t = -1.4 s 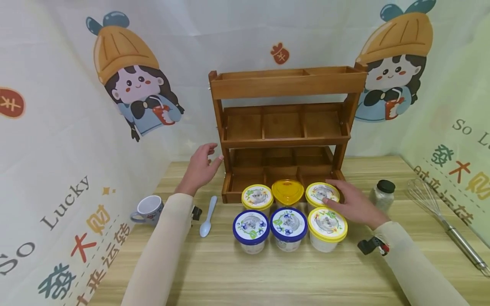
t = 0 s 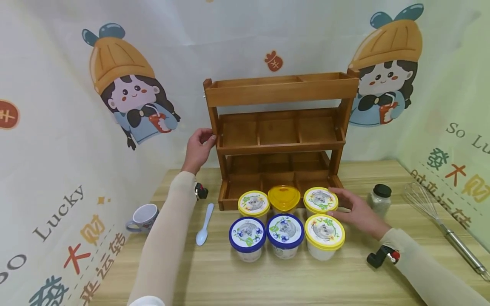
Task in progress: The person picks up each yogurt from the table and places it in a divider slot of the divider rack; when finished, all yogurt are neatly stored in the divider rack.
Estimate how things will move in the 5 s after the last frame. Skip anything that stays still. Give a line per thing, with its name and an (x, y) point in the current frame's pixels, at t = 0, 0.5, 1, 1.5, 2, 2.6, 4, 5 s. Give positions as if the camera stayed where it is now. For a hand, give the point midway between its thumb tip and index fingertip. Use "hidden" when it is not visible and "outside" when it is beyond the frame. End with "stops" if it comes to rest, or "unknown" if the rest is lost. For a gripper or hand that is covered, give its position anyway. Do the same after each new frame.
yogurt cup with yellow-rimmed lid: (320, 202) (323, 193) (318, 183) (316, 173) (313, 177) (313, 181) (301, 181) (301, 181)
right hand: (317, 197) (320, 187) (315, 176) (313, 167) (310, 172) (311, 179) (314, 205) (317, 224)

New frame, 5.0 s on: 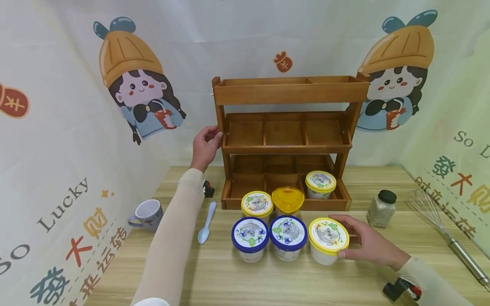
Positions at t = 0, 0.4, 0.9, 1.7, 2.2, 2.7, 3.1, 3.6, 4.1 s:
yogurt cup with yellow-rimmed lid: (328, 239) (332, 231) (333, 205) (318, 177) (306, 170) (289, 169) (280, 173) (278, 175) (277, 179)
right hand: (321, 226) (324, 219) (326, 197) (312, 169) (301, 164) (286, 164) (277, 169) (275, 172) (275, 173)

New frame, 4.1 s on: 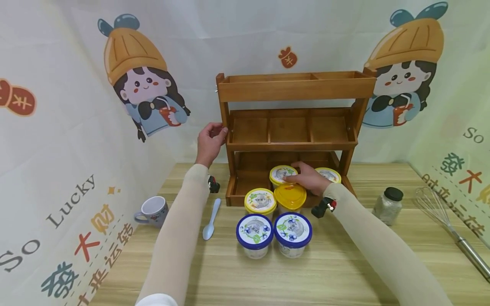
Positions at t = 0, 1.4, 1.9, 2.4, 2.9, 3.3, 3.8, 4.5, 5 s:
yogurt cup with solid yellow lid: (291, 197) (289, 199) (290, 199) (291, 195) (289, 188) (285, 179) (271, 164) (251, 169) (246, 174)
right hand: (280, 171) (284, 187) (284, 192) (286, 189) (284, 180) (280, 170) (268, 158) (250, 161) (243, 165)

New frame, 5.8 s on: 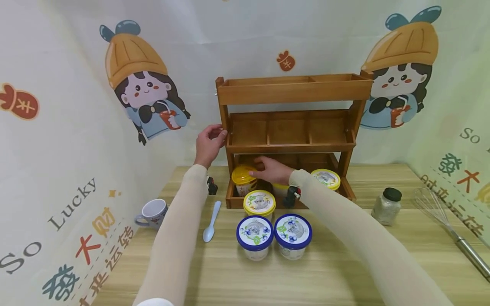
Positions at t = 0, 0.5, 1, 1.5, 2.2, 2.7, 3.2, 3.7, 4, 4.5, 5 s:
yogurt cup with blue-rimmed lid: (292, 235) (292, 235) (292, 235) (292, 235) (292, 235) (293, 235) (295, 225) (307, 197) (312, 180) (320, 151) (325, 129)
right hand: (247, 166) (250, 170) (265, 180) (277, 195) (285, 217) (287, 223) (290, 212) (301, 188) (306, 173) (314, 146) (320, 125)

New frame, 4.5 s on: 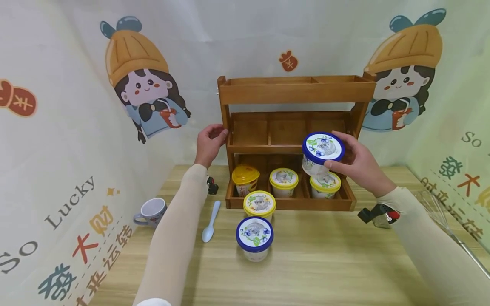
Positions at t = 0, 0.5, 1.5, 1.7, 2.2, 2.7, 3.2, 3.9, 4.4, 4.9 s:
yogurt cup with blue-rimmed lid: (322, 152) (327, 130) stops
right hand: (316, 148) (322, 126) (321, 127) (322, 129) (330, 131) (325, 148) (296, 170) (263, 185) (255, 198) (255, 199)

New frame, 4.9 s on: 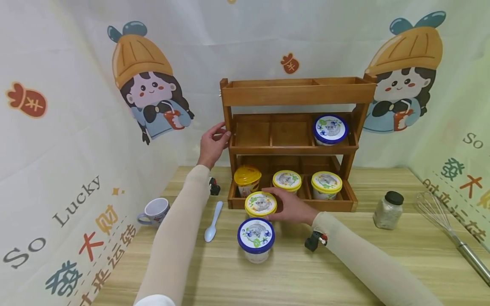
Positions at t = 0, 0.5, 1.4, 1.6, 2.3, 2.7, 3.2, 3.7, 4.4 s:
yogurt cup with yellow-rimmed lid: (261, 206) (261, 203) (272, 174) (274, 160) (286, 126) (287, 127) stops
right hand: (257, 200) (258, 196) (270, 167) (271, 156) (281, 125) (281, 127) (280, 133) (282, 138) (290, 155)

